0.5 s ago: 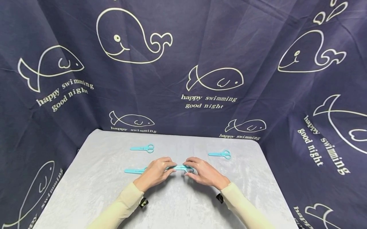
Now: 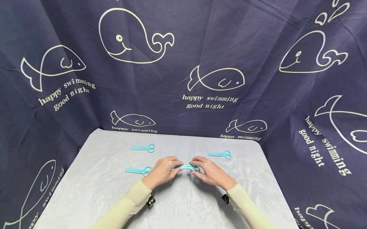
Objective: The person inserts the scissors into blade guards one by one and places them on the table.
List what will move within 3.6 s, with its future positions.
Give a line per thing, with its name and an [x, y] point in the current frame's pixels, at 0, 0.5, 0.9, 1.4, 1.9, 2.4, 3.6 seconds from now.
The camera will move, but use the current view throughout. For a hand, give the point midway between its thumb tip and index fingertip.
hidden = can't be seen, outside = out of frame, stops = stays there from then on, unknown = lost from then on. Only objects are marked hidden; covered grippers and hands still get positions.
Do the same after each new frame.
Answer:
light blue scissors with blade guard: [188, 167] [198, 168] [209, 170] [218, 171] [221, 173] [221, 176] [219, 176]
left hand: [186, 167] [197, 169] [207, 171] [216, 172] [219, 174] [220, 176] [210, 176]
right hand: [194, 170] [205, 170] [214, 170] [223, 172] [226, 173] [227, 176] [231, 172]

